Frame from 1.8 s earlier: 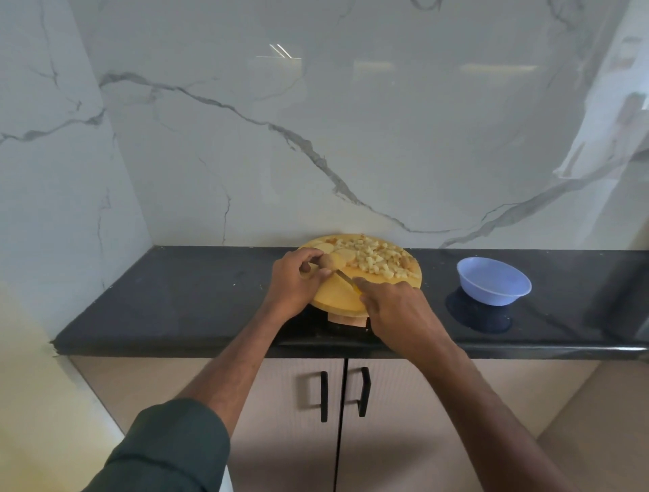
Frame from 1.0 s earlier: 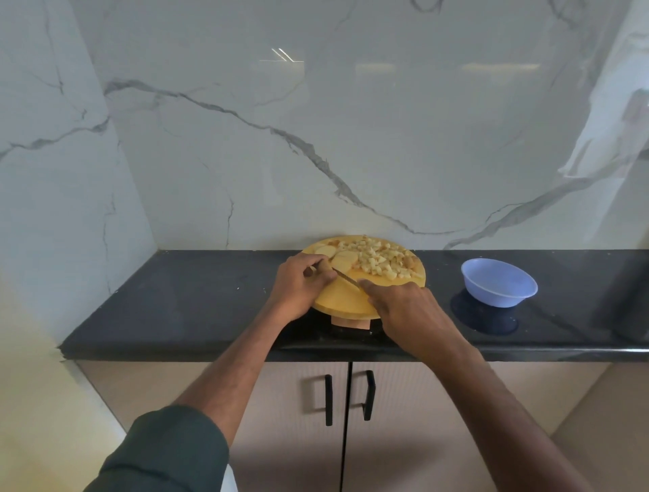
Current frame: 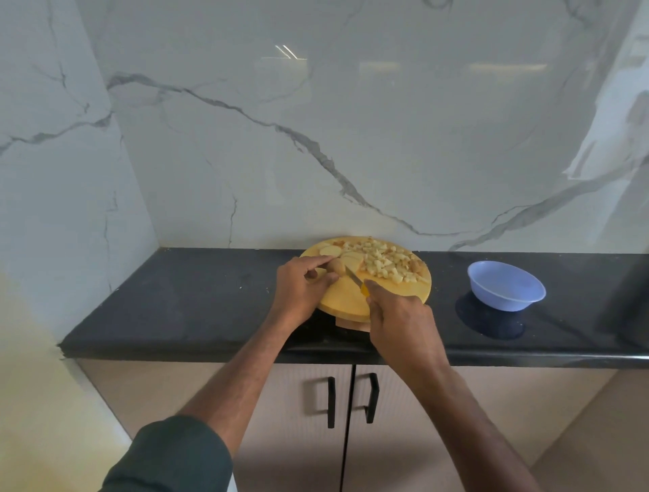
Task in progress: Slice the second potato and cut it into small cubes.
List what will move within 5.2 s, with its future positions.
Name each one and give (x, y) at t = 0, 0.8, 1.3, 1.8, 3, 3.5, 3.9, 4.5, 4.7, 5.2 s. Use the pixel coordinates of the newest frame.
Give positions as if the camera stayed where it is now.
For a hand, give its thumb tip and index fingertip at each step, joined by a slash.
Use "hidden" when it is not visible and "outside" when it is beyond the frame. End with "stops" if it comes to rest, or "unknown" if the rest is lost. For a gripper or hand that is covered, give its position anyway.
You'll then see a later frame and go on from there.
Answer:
yellow-handled knife: (359, 283) (353, 272) (348, 270) (348, 277) (343, 286) (353, 286) (370, 274) (386, 257) (384, 258) (379, 259)
potato piece: (335, 267) (333, 265) (331, 266) (330, 264) (329, 264) (343, 265) (354, 267) (364, 265) (356, 263) (349, 263)
left hand: (337, 274)/(331, 254) (334, 266)/(333, 257) (334, 265)/(335, 259) (334, 265)/(335, 260) (328, 264)/(331, 259) (346, 265)/(340, 258) (326, 254)/(316, 250) (379, 276)/(367, 254) (364, 253)/(358, 252) (343, 244)/(332, 234)
right hand: (373, 294)/(366, 273) (366, 292)/(363, 266) (360, 295)/(355, 267) (361, 294)/(354, 272) (356, 299)/(346, 287) (369, 297)/(357, 275) (392, 290)/(381, 273) (400, 280)/(400, 258) (398, 281)/(398, 259) (395, 284)/(394, 262)

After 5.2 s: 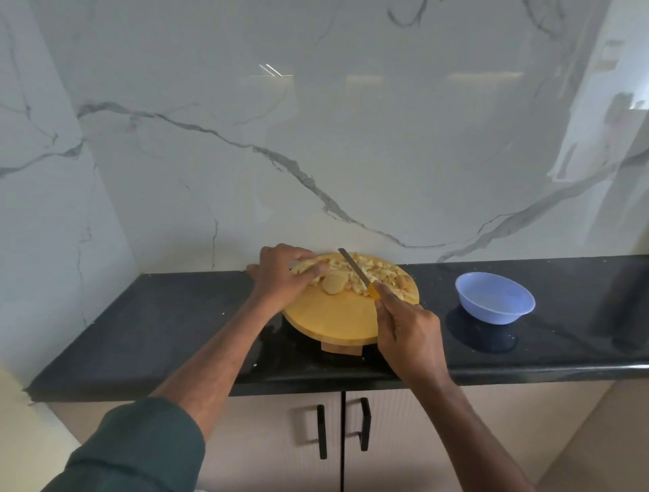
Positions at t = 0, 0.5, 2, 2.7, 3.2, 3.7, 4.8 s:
yellow-handled knife: (363, 278) (364, 279) (366, 277) (365, 276) (367, 277) (349, 301) (348, 304)
potato piece: (334, 283) (331, 281) (334, 278) (336, 278) (327, 290) stops
left hand: (326, 264)/(316, 254) (347, 284)/(332, 273) (349, 286)/(340, 264) (351, 288)/(340, 272) (334, 301)/(342, 277) (335, 302)/(327, 281) (337, 300)/(330, 269)
right hand: (380, 304)/(378, 281) (381, 303)/(379, 281) (381, 305)/(380, 282) (382, 304)/(380, 281) (381, 302)/(380, 280) (367, 327)/(360, 302) (359, 326)/(355, 303)

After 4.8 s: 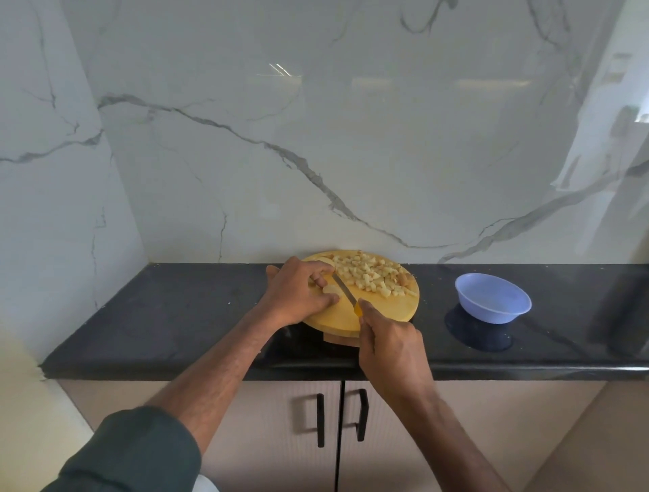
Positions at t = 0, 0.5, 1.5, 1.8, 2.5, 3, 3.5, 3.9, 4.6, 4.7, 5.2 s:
yellow-handled knife: (351, 297) (346, 298) (340, 295) (338, 291) (363, 298) (339, 298) (336, 298) (348, 318) (336, 301) stops
left hand: (340, 294)/(334, 264) (340, 291)/(347, 284) (339, 295)/(336, 262) (338, 294)/(339, 269) (339, 295)/(329, 265) (338, 301)/(327, 273) (333, 299)/(329, 276) (332, 297)/(334, 280) (333, 298)/(324, 278) stops
right hand: (361, 318)/(358, 297) (359, 318)/(350, 296) (353, 312)/(345, 299) (350, 310)/(342, 288) (375, 316)/(366, 301) (348, 311)/(341, 294) (346, 313)/(338, 291) (361, 338)/(352, 313) (347, 316)/(343, 295) (346, 316)/(341, 296) (340, 313)/(334, 299)

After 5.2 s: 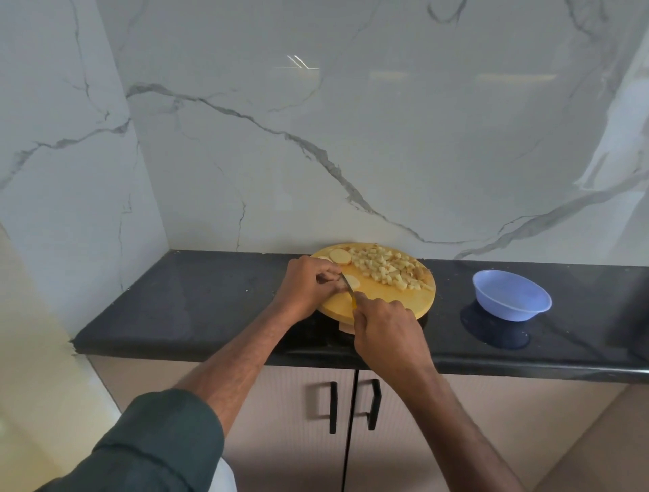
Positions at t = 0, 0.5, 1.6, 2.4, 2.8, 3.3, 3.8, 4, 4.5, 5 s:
yellow-handled knife: (350, 290) (377, 304) (355, 292) (358, 306) (395, 295) (385, 300) (384, 298) (378, 295) (371, 291) (366, 286)
left hand: (348, 285)/(343, 270) (345, 287)/(343, 269) (346, 288)/(340, 274) (345, 283)/(341, 273) (348, 287)/(363, 265) (357, 291)/(359, 276) (361, 300)/(359, 275) (362, 298)/(359, 281) (363, 293)/(354, 283) (361, 292)/(352, 285)
right hand: (357, 303)/(351, 289) (393, 319)/(380, 303) (366, 305)/(360, 286) (368, 319)/(360, 298) (414, 309)/(405, 303) (398, 312)/(392, 311) (394, 313)/(387, 294) (388, 311)/(380, 292) (380, 304)/(374, 285) (376, 303)/(372, 282)

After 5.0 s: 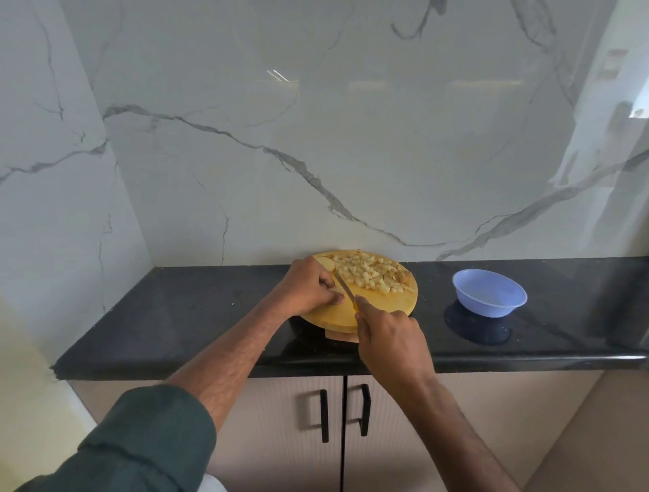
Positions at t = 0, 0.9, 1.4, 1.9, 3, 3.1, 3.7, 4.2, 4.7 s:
yellow-handled knife: (349, 292) (368, 301) (349, 300) (347, 299) (350, 296) (349, 297) (344, 295) (344, 294) (348, 301)
left hand: (345, 299)/(337, 292) (345, 298)/(336, 285) (338, 297)/(332, 297) (340, 298)/(331, 292) (330, 295)/(328, 282) (330, 295)/(328, 281) (333, 293)/(331, 284) (335, 294)/(331, 285) (335, 288)/(330, 287)
right hand: (359, 309)/(355, 288) (380, 316)/(374, 293) (360, 318)/(356, 298) (356, 311)/(350, 298) (361, 309)/(355, 292) (356, 310)/(352, 292) (354, 309)/(349, 290) (353, 302)/(347, 308) (359, 314)/(353, 291)

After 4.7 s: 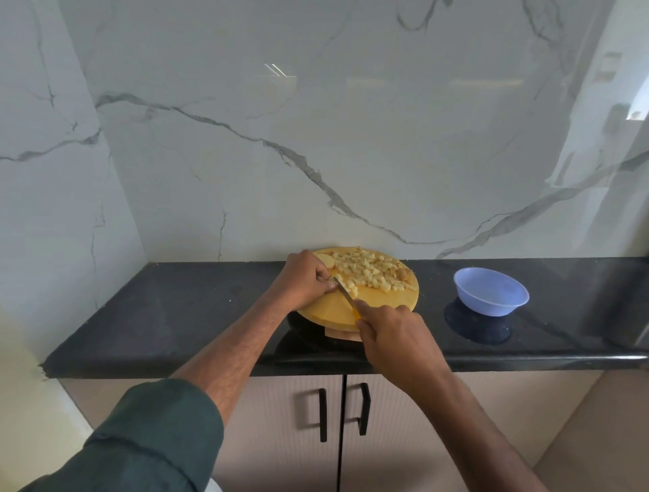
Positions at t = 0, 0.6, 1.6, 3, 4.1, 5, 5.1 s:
yellow-handled knife: (349, 298) (347, 289) (340, 291) (374, 273) (377, 263) stops
potato piece: (341, 286) (339, 283) (338, 287) (362, 277) stops
left hand: (335, 285)/(330, 285) (332, 287)/(330, 280) (332, 284)/(328, 281) (318, 271)/(322, 270) (320, 252)/(326, 240) (312, 271)/(307, 260) (310, 264)/(309, 258)
right hand: (361, 311)/(354, 288) (356, 306)/(349, 291) (346, 300)/(342, 290) (390, 284)/(381, 266) (399, 288)/(388, 261) (393, 292)/(389, 262) (392, 291)/(388, 262)

